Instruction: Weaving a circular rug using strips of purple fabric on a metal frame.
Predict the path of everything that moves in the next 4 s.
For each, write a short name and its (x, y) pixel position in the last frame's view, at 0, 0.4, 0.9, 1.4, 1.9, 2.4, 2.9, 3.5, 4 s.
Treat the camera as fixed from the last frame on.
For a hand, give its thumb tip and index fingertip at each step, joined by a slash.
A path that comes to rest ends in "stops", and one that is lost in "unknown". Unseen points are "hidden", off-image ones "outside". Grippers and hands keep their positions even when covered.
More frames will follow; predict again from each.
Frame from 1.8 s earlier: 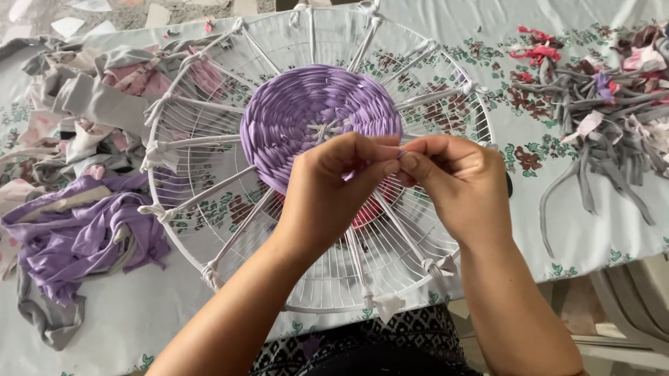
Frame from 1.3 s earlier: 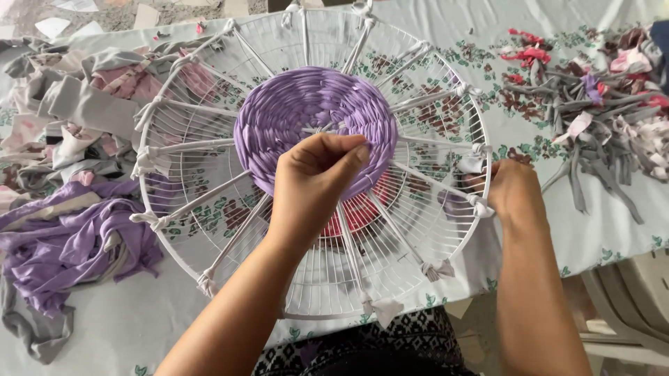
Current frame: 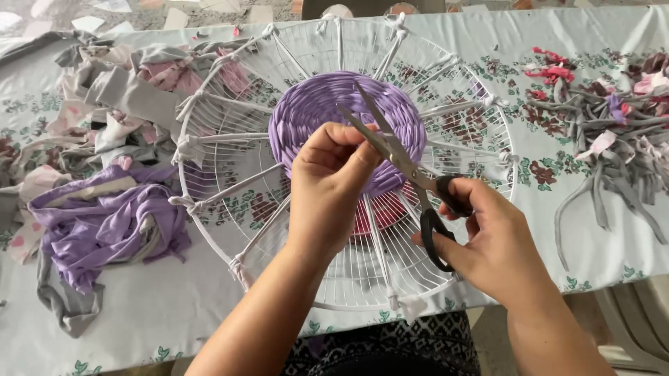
black-handled scissors: (414, 173) (410, 175) (406, 178) (415, 161) (427, 101) (442, 92) (404, 184) (408, 187) (414, 182)
purple fabric tail of the weave: (374, 146) (374, 146) (368, 144) (349, 132) (384, 149) (386, 152) (362, 153) (362, 152) (368, 147)
left hand: (373, 146)/(366, 145) (374, 149)/(368, 143) (367, 147)/(361, 142) (339, 131)/(337, 122) (375, 159)/(374, 150) (376, 163)/(355, 137) (353, 157)/(314, 152) (359, 159)/(311, 154) (356, 157)/(309, 154)
right hand: (417, 243)/(438, 194) (411, 243)/(431, 201) (406, 237)/(424, 205) (409, 225)/(420, 179) (398, 153)/(406, 128) (398, 159)/(413, 133) (406, 255)/(424, 205) (412, 243)/(430, 213) (415, 244)/(435, 205)

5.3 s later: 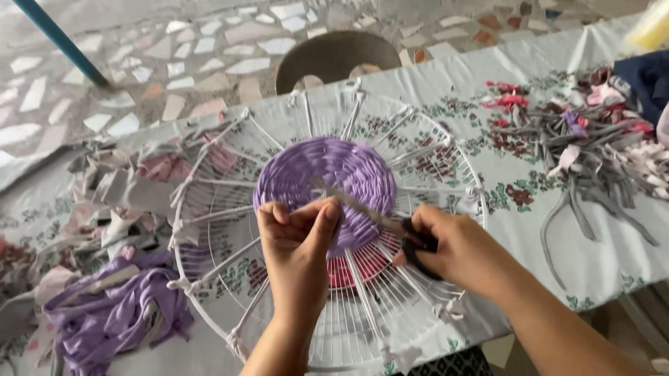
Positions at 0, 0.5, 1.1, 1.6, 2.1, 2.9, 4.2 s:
black-handled scissors: (389, 223) (376, 222) (396, 148) (395, 141) (346, 176) (332, 235) (332, 235)
purple fabric tail of the weave: (339, 207) (333, 204) (357, 206) (344, 212) (343, 230) (343, 230) hidden
long purple fabric strip: (120, 303) (120, 303) (120, 303) (120, 303) (132, 285) (182, 213) (376, 161)
purple and cream fabric strip: (96, 280) (96, 280) (96, 280) (96, 280) (86, 273) (190, 245) (255, 264)
grey fabric strip: (148, 319) (148, 319) (148, 319) (148, 319) (159, 280) (174, 222) (123, 288)
left hand: (327, 215)/(289, 219) (319, 211)/(290, 218) (359, 220)/(351, 213) (314, 202)/(320, 206) (151, 268)/(119, 263) (189, 219)/(195, 196) (28, 299)/outside
right hand: (398, 258)/(414, 246) (392, 276)/(410, 232) (363, 206)/(375, 193) (364, 200)/(375, 187) (375, 197)/(387, 175) (261, 197)/(249, 173) (407, 94)/(405, 55)

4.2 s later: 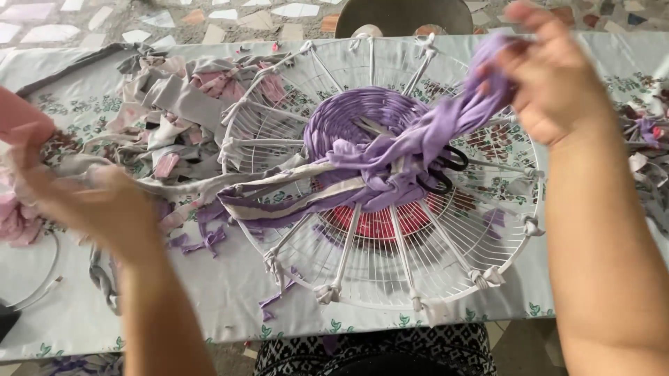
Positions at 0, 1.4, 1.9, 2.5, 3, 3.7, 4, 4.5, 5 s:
long purple fabric strip: (455, 113) (370, 133) (523, 97) (478, 90) (444, 133) (461, 132) (458, 118) (407, 103) (349, 90)
purple and cream fabric strip: (303, 193) (285, 172) (159, 131) (240, 156) stops
grey fabric strip: (172, 188) (129, 197) hidden hidden hidden hidden hidden hidden hidden
left hand: (87, 175)/(37, 121) (280, 194)/(281, 182) (8, 158)/(90, 140) (453, 169)/(438, 167) (434, 148)/(422, 86) (407, 110)/(402, 122) (429, 121)/(415, 130) (182, 57)/(193, 58) (58, 115)/(59, 106)
right hand: (501, 50)/(511, 5) (397, 113)/(388, 104) outside/(611, 2) (496, 80)/outside (481, 96)/(448, 136) (489, 91)/(474, 102) (465, 116)/(465, 111) (625, 64)/(624, 63) (618, 57)/(641, 37)

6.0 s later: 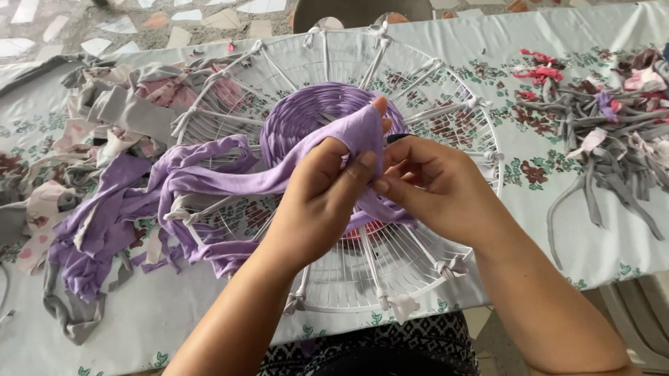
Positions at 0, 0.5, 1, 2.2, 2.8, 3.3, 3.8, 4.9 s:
black-handled scissors: (395, 139) (395, 139) (395, 139) (395, 139) (395, 139) (395, 139) (395, 139) (368, 157)
long purple fabric strip: (350, 136) (338, 145) (348, 127) (346, 151) (381, 180) (396, 201) (386, 196) (334, 218)
left hand: (365, 164)/(379, 143) (367, 180)/(346, 107) (372, 158)/(355, 91) (387, 190)/(372, 117) (371, 203)/(344, 158) (364, 217)/(315, 189) (359, 168)/(371, 173) (330, 188)/(330, 187)
right hand: (383, 186)/(379, 173) (383, 186)/(387, 175) (398, 174)/(396, 138) (391, 185)/(391, 179) (429, 184)/(407, 143) (462, 211)/(450, 200) (417, 145)/(413, 137) (388, 170)/(391, 154)

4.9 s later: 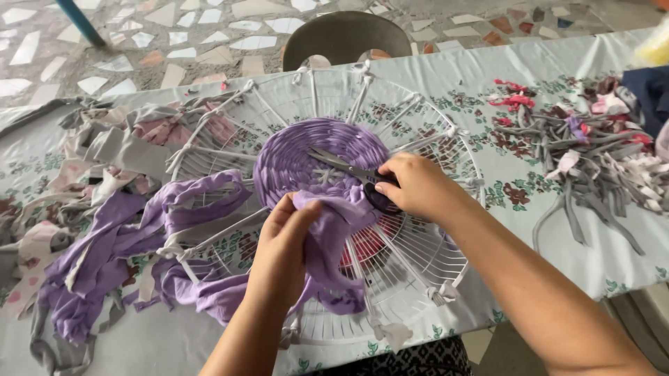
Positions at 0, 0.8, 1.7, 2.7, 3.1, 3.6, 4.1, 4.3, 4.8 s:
black-handled scissors: (361, 174) (404, 161) (429, 166) (398, 201) (402, 207) (410, 204) (413, 212) stops
long purple fabric strip: (329, 235) (374, 230) (361, 221) (352, 176) (342, 160) (351, 161) (351, 161) (352, 173) (358, 171)
left hand: (324, 206)/(324, 205) (384, 247)/(371, 232) (367, 217)/(368, 208) (360, 138)/(354, 139) (343, 127)/(341, 143) (353, 130)/(355, 133) (360, 140)/(357, 122) (367, 160)/(365, 127) (359, 146)/(367, 170)
right hand: (382, 186)/(384, 170) (400, 227)/(394, 204) (405, 224)/(408, 207) (399, 227)/(390, 245) (401, 240)/(404, 249) (413, 250)/(418, 248) (422, 263)/(423, 259) (421, 270)/(424, 257) (439, 264)/(422, 258)

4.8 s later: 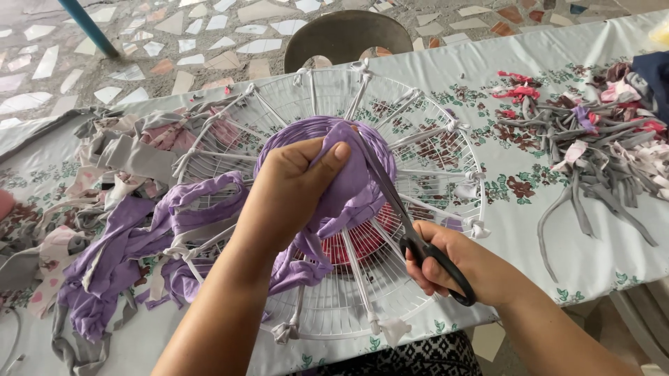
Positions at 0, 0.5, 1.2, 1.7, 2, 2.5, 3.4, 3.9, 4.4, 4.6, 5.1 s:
black-handled scissors: (400, 212) (395, 216) (395, 215) (404, 224) (422, 238) (444, 255) (536, 182) (412, 182) (522, 194) (575, 168) (382, 155)
long purple fabric strip: (343, 175) (339, 181) (354, 189) (341, 198) (344, 207) (393, 240) (322, 237) (312, 260) (357, 268) (359, 259) (359, 259)
left hand: (342, 151)/(352, 173) (343, 153)/(341, 116) (361, 165)/(336, 145) (352, 172)/(327, 139) (363, 182)/(340, 140) (410, 233)/(395, 184) (319, 214)/(298, 196) (369, 260)/(343, 256) (315, 255)/(282, 251) (266, 224)/(261, 216) (336, 215)/(334, 204)
right hand: (427, 265)/(414, 259) (430, 264)/(405, 260) (423, 261)/(404, 258) (429, 285)/(425, 265) (442, 296)/(442, 275) (466, 322)/(465, 296) (525, 213)/(543, 204) (383, 247)/(386, 227) (475, 248)/(477, 233) (522, 205)/(542, 186) (386, 194)/(395, 165)

